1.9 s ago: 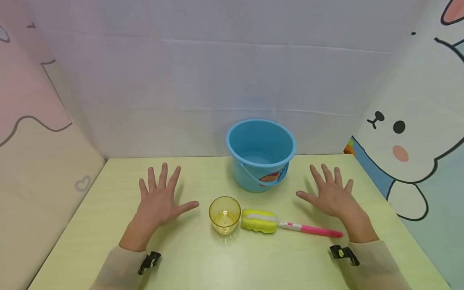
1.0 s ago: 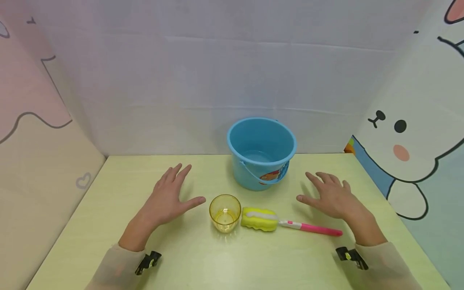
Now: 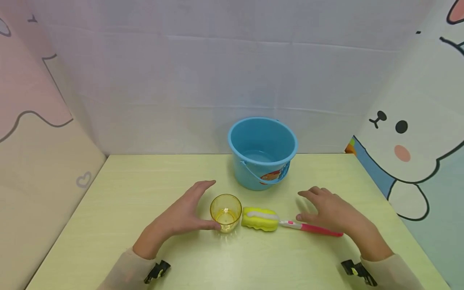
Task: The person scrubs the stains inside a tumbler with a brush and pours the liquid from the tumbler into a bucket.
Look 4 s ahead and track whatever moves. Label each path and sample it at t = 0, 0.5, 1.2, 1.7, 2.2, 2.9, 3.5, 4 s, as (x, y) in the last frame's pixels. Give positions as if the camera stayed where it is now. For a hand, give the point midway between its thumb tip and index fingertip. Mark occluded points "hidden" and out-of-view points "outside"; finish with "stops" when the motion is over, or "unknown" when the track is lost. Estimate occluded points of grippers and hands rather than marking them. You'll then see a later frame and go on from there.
yellow transparent tumbler: (226, 213) (226, 213) (226, 213) (226, 213) (226, 213) (228, 213) (233, 214) (237, 216)
yellow sponge brush with pink handle: (291, 224) (291, 224) (291, 224) (291, 220) (297, 211) (302, 195) (296, 187) (288, 185)
left hand: (217, 203) (223, 209) (225, 213) (224, 214) (225, 213) (226, 214) (230, 215) (235, 215)
right hand: (296, 207) (297, 221) (296, 229) (299, 224) (307, 213) (314, 196) (311, 187) (304, 182)

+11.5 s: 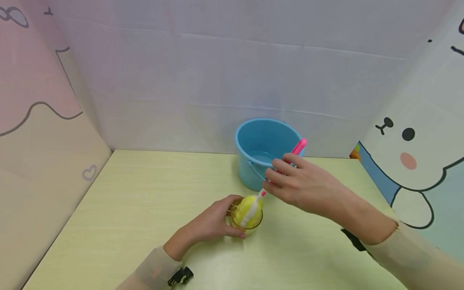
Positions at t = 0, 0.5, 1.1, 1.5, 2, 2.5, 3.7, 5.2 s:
yellow sponge brush with pink handle: (266, 189) (267, 185) (271, 183) (273, 185) (275, 187) (274, 188) (279, 182) (277, 188)
right hand: (273, 184) (273, 182) (279, 178) (280, 180) (282, 182) (281, 183) (290, 180) (285, 183)

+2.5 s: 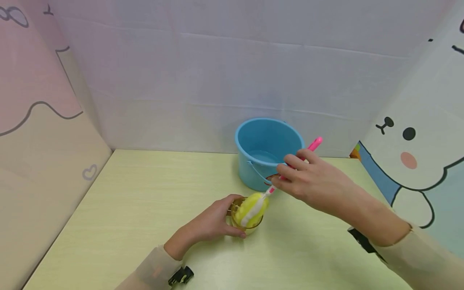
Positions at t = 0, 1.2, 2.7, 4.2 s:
yellow sponge brush with pink handle: (274, 188) (279, 182) (277, 188) (283, 183)
right hand: (281, 183) (290, 179) (286, 183) (293, 180)

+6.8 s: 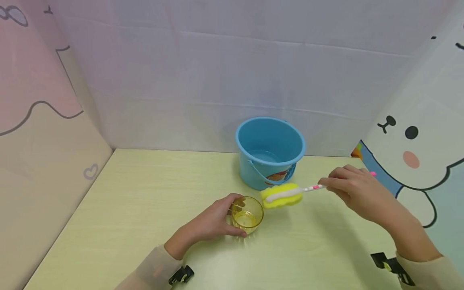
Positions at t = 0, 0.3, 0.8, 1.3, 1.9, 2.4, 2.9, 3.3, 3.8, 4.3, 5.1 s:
yellow sponge brush with pink handle: (314, 188) (317, 189) (319, 194) (318, 199) (315, 202) (313, 205) (313, 207) (313, 210) stops
right hand: (320, 189) (325, 192) (328, 197) (324, 202) (322, 205) (319, 208) (319, 209) (319, 211) (318, 214) (317, 215) (317, 198)

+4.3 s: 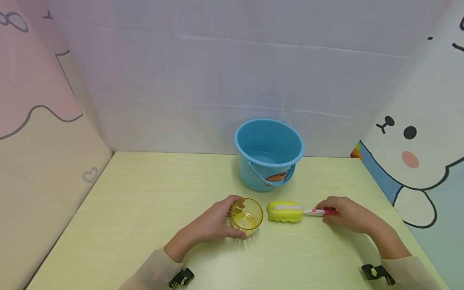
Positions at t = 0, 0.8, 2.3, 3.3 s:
right hand: (317, 216) (317, 199) (309, 141) unknown

